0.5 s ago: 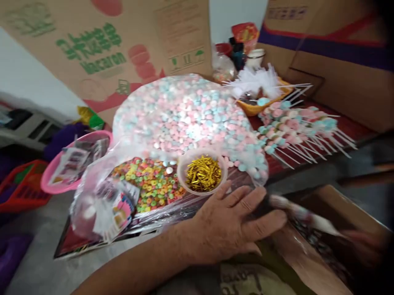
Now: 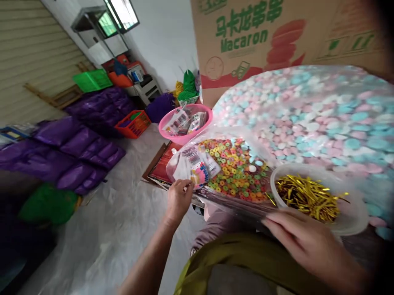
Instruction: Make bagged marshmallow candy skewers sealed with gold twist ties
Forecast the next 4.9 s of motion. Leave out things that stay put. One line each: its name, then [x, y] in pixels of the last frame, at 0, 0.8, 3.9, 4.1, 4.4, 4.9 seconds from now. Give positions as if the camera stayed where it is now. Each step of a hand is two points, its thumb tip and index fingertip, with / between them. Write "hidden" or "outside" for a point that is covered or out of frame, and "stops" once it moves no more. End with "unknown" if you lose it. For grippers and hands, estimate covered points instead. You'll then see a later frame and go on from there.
clear printed candy bag: [192, 176] [213, 198] [304, 176] [295, 179] [289, 180] [294, 185]
pastel marshmallow skewer: hidden hidden [376, 188] [368, 192] [359, 196] [379, 207]
left hand: [194, 184]/[195, 183] [218, 199]/[218, 185] [284, 180]/[297, 176] [278, 182]/[291, 178] [273, 180]/[284, 176] [278, 187]/[286, 181]

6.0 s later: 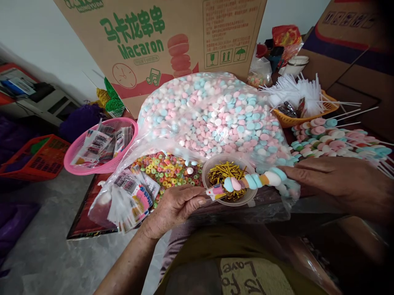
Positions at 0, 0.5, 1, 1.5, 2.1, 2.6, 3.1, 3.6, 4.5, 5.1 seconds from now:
clear printed candy bag: [213, 193] [210, 193] [212, 194] [211, 199] [216, 197] [213, 201] [213, 195] [213, 189] [199, 210] [210, 188]
pastel marshmallow skewer: [254, 180] [255, 179] [247, 190] [231, 194] [219, 196] [215, 200] [214, 194] [214, 188] [200, 207] [210, 187]
left hand: [204, 202]/[209, 194] [198, 201]/[202, 202] [200, 199]/[206, 199] [222, 214]/[219, 191] [232, 206]/[223, 176] [219, 220]/[218, 186] [225, 204]/[220, 200] [217, 200]/[211, 178] [202, 191]/[210, 192] [200, 189]/[205, 193]
right hand: [310, 174]/[278, 169] [301, 181]/[281, 175] [302, 186]/[272, 181] [269, 189]/[264, 195] [245, 194]/[246, 201] [244, 195]/[244, 204] [226, 199]/[227, 206] [219, 189]/[222, 199] [211, 193]/[213, 194] [214, 190]/[222, 193]

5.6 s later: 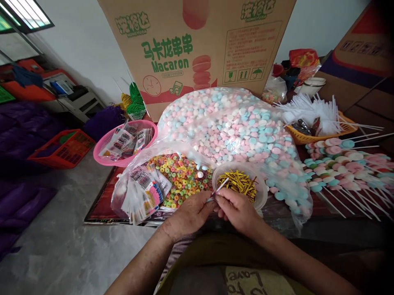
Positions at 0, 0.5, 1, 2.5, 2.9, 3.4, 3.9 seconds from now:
clear printed candy bag: [211, 199] [197, 231] hidden [211, 206] [211, 203] [205, 224] [194, 207]
pastel marshmallow skewer: [214, 194] [197, 231] hidden [212, 204] [212, 201] [206, 221] [196, 204]
gold twist tie: hidden hidden hidden [218, 184] [218, 186] [216, 193] [207, 180]
left hand: [218, 200]/[219, 207] [219, 211]/[217, 223] [222, 212]/[225, 210] [217, 186]/[222, 192] [216, 185]/[219, 193] [211, 194]/[220, 194] [212, 185]/[213, 188]
right hand: [215, 195]/[219, 206] [219, 215]/[208, 203] [228, 203]/[235, 221] [219, 186]/[213, 165] [220, 187]/[224, 169] [213, 195]/[221, 207] [210, 184]/[214, 193]

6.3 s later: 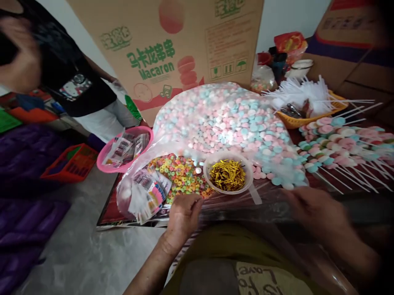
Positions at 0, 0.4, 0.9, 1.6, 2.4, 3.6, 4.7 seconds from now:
clear printed candy bag: hidden [150, 196] [149, 196] [232, 186] [228, 170] [230, 175] [226, 190]
left hand: [203, 199]/[203, 201] [145, 203]/[146, 200] [148, 183]/[151, 181] [230, 188]/[227, 172] [222, 182]/[221, 180] [218, 183]/[223, 182] [237, 199]/[235, 186]
right hand: [273, 189]/[282, 201] [204, 177]/[213, 181] [197, 194]/[195, 196] [238, 186]/[238, 190] [334, 160]/[338, 169] unknown

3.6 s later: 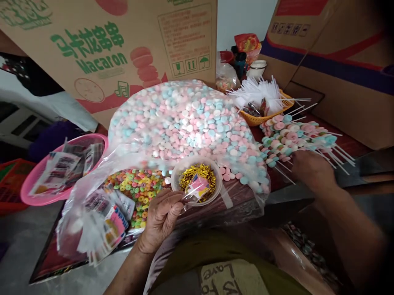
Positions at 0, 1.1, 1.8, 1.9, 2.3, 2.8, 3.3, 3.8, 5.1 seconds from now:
clear printed candy bag: [195, 190] [193, 208] [191, 208] [194, 211] [194, 220] [200, 232] [191, 237] [186, 222] [190, 216]
pastel marshmallow skewer: hidden [214, 198] [211, 209] [210, 213] [211, 217] [210, 219] [211, 221] [206, 216] [204, 210]
left hand: [182, 204]/[188, 200] [204, 218]/[202, 201] [211, 222]/[201, 210] [217, 228]/[202, 217] [207, 242]/[210, 214] [224, 267]/[230, 203] [194, 262]/[197, 221] [189, 228]/[194, 201] [202, 227]/[189, 214]

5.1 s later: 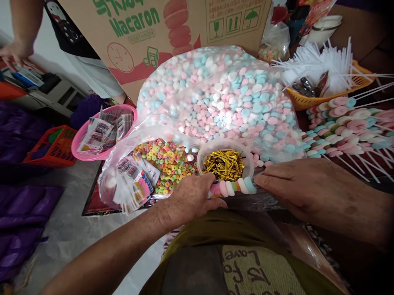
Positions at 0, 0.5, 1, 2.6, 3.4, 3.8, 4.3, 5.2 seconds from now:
clear printed candy bag: [214, 191] [215, 185] [216, 176] [178, 226] [206, 168] [195, 193] [198, 191] [203, 187]
pastel marshmallow skewer: [233, 188] [226, 182] [218, 175] [178, 226] [207, 165] [196, 192] [199, 189] [204, 184]
left hand: [227, 203]/[212, 189] [239, 200]/[228, 186] [227, 190]/[224, 155] [214, 216]/[207, 233] [207, 170]/[207, 183] [210, 175]/[211, 181] [216, 190]/[219, 193] [212, 169]/[210, 166]

